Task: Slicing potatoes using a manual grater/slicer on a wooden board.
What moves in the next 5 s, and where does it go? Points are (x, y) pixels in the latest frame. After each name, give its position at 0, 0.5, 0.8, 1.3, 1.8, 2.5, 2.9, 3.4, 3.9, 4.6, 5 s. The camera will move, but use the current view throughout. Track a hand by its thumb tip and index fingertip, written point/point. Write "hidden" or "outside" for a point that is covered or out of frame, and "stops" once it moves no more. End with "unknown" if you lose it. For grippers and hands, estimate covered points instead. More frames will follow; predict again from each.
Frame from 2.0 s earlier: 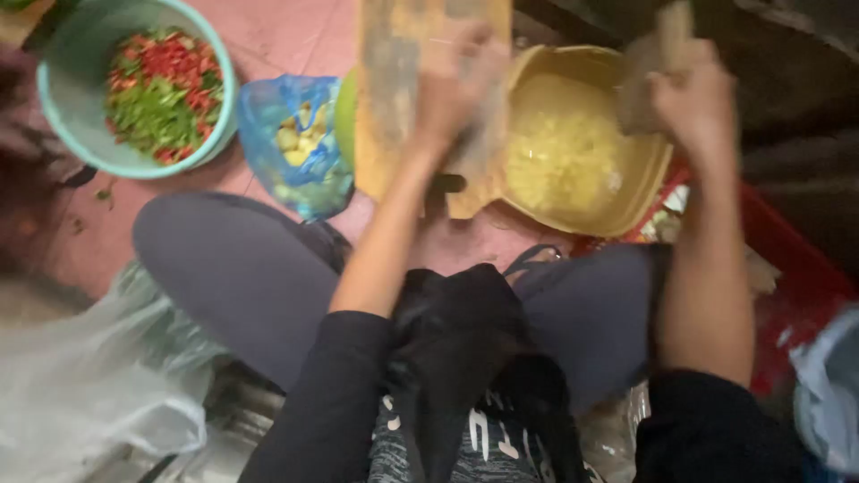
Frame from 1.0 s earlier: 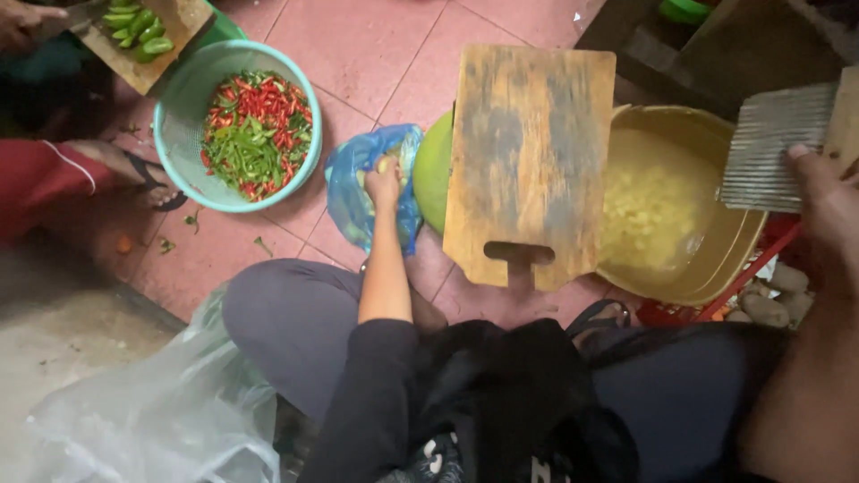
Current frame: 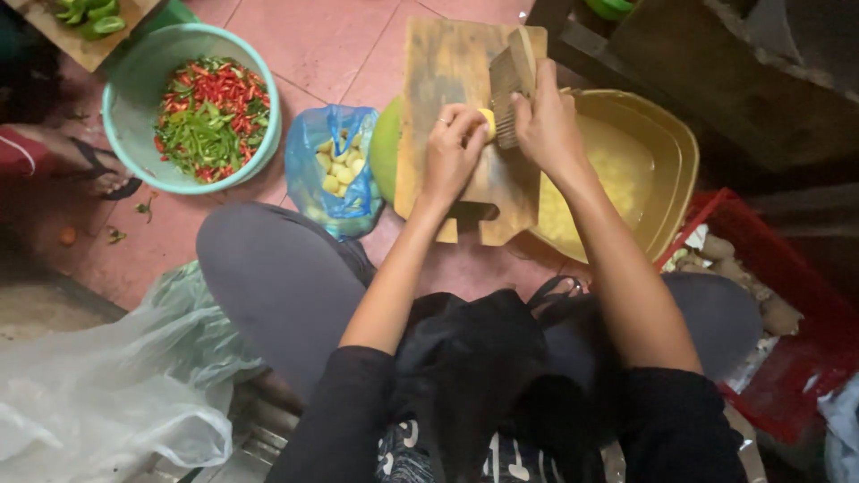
crinkle cutter with wooden handle: (511, 83) (483, 69) (485, 75) (500, 69) (473, 93) (534, 95) (520, 106) (499, 99) (491, 104) (497, 101) (695, 105)
peeled potato: (483, 125) (477, 116) (476, 124) (476, 145) (475, 141) (483, 142) (485, 146) (481, 143) (481, 144) hidden hidden
left hand: (484, 127)/(480, 121) (481, 125)/(479, 118) (484, 134)/(478, 116) (477, 160)/(480, 127) (472, 145)/(472, 134) (468, 151)/(487, 123) (484, 163)/(479, 130) (478, 157)/(477, 132) (473, 152)/(473, 141) (500, 155)/(506, 130) (584, 98)/(596, 83)
right hand: (515, 93)/(530, 65) (493, 98)/(502, 70) (490, 102)/(500, 79) (503, 69)/(513, 33) (484, 112)/(491, 84) (542, 86)/(558, 51) (527, 117)/(540, 90) (506, 114)/(517, 84) (498, 116)/(508, 94) (511, 126)/(515, 103) (692, 125)/(716, 102)

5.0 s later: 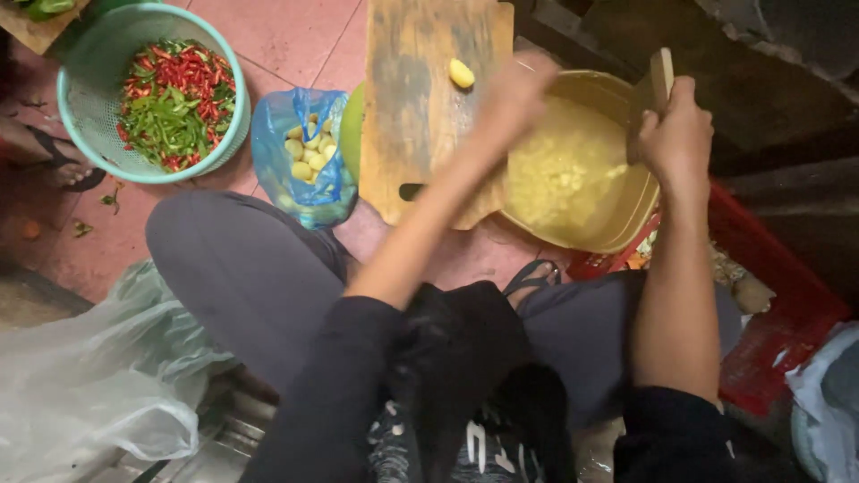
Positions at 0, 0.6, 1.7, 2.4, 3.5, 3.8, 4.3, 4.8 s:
crinkle cutter with wooden handle: (651, 97) (487, 84) (450, 79) (466, 90) (641, 122) (637, 153) (623, 99) (603, 97)
peeled potato slice: (460, 74) (437, 116) (433, 115) (458, 133) hidden hidden hidden hidden
peeled potato: hidden hidden hidden hidden hidden hidden (316, 152) (296, 132)
left hand: (543, 88)/(555, 74) (432, 110)/(424, 96) (437, 131)/(431, 110) (459, 144)/(458, 122) (286, 116)/(288, 125) (330, 145)/(334, 137) (327, 146)/(319, 143) (274, 106)/(295, 90)
right hand: (648, 117)/(671, 94) (490, 88)/(506, 62) (458, 91)/(470, 73) (474, 110)/(481, 84) (648, 128)/(651, 112) (624, 142)/(636, 115) (615, 104)/(622, 104) (596, 103)/(615, 73)

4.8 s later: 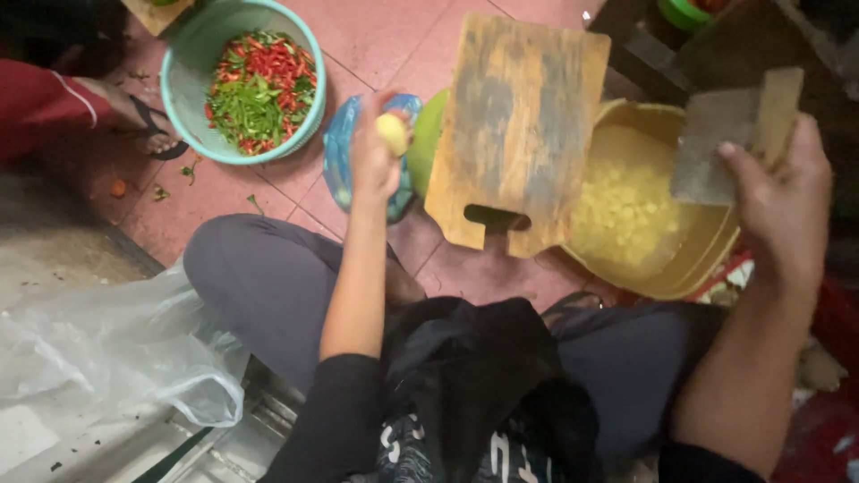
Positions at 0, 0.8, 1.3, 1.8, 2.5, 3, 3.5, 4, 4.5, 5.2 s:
crinkle cutter with wooden handle: (735, 141) (794, 167) (787, 154) (592, 100) (529, 60) (540, 71) (551, 69) (523, 73) (619, 84) (528, 108)
peeled potato: (392, 133) (546, 118) (546, 118) (528, 116) (516, 124) (520, 118) (527, 127) (530, 130) (533, 134) (508, 155)
left hand: (379, 107)/(398, 93) (458, 101)/(552, 96) (553, 248)/(553, 233) (523, 114)/(526, 101) (518, 120)/(519, 114) (526, 129)/(522, 103) (518, 121)/(517, 114) (520, 123)/(524, 113) (515, 136)/(539, 115) (501, 164)/(502, 150)
right hand: (727, 147)/(755, 118) (787, 172)/(817, 150) (786, 169)/(811, 148) (592, 103)/(618, 81) (534, 88)/(549, 66) (542, 95)/(560, 77) (555, 84)/(577, 60) (534, 103)/(544, 87) (621, 82)/(647, 63) (535, 132)/(549, 111)

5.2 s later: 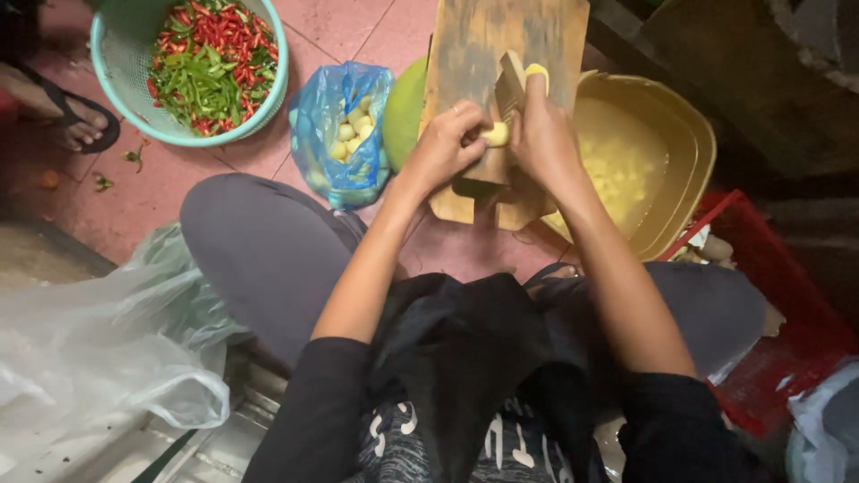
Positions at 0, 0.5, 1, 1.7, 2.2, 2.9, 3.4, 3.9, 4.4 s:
crinkle cutter with wooden handle: (510, 86) (498, 74) (593, 101) (636, 86) (522, 48) (526, 51) (549, 62) (667, 77) (538, 69)
peeled potato: (495, 134) (538, 144) (575, 152) hidden hidden hidden hidden hidden hidden
peeled potato slice: (537, 76) (537, 76) (537, 76) (521, 97) (518, 112) (519, 113) (523, 108) (519, 120) (505, 113)
left hand: (484, 144)/(486, 130) (484, 142)/(489, 125) (567, 163)/(588, 131) (509, 99)/(510, 76) (512, 103)/(512, 94) (510, 112)/(515, 96) (515, 110)/(522, 89) (514, 134)/(526, 102) (495, 122)/(498, 103)
right hand: (517, 111)/(531, 89) (504, 105)/(519, 83) (593, 132)/(611, 112) (633, 96)/(658, 74) (528, 72)/(543, 47) (530, 80)/(546, 57) (553, 71)/(575, 42) (672, 83)/(695, 53) (544, 79)/(564, 59)

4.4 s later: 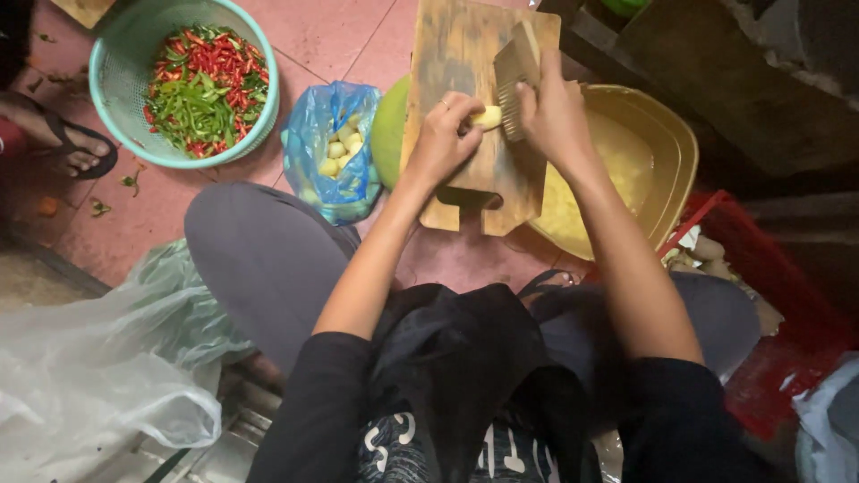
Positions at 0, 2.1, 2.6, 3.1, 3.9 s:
crinkle cutter with wooden handle: (517, 74) hidden hidden (751, 140) (718, 115)
left hand: (478, 127)/(480, 109) (341, 111)/(344, 114) (343, 146)/(338, 141) (339, 134)/(344, 141) (496, 124)/(492, 89)

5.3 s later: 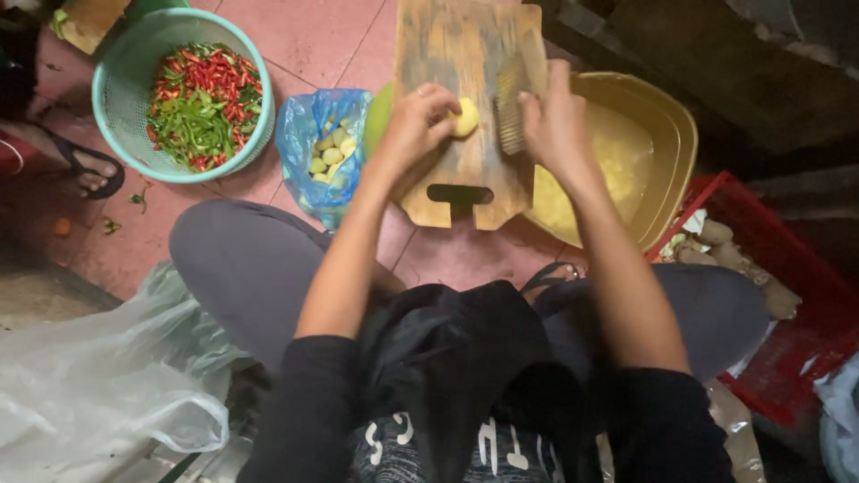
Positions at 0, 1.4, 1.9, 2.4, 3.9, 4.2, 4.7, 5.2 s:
crinkle cutter with wooden handle: (519, 94) hidden hidden (499, 48) (458, 70) (444, 74) (481, 86) (540, 86)
right hand: (525, 92)/(542, 72) (464, 82)/(467, 68) (467, 93)/(467, 68) (478, 90)/(489, 54) (468, 84)/(474, 51) (456, 93)/(461, 67) (484, 82)/(498, 56) (547, 90)/(564, 68)

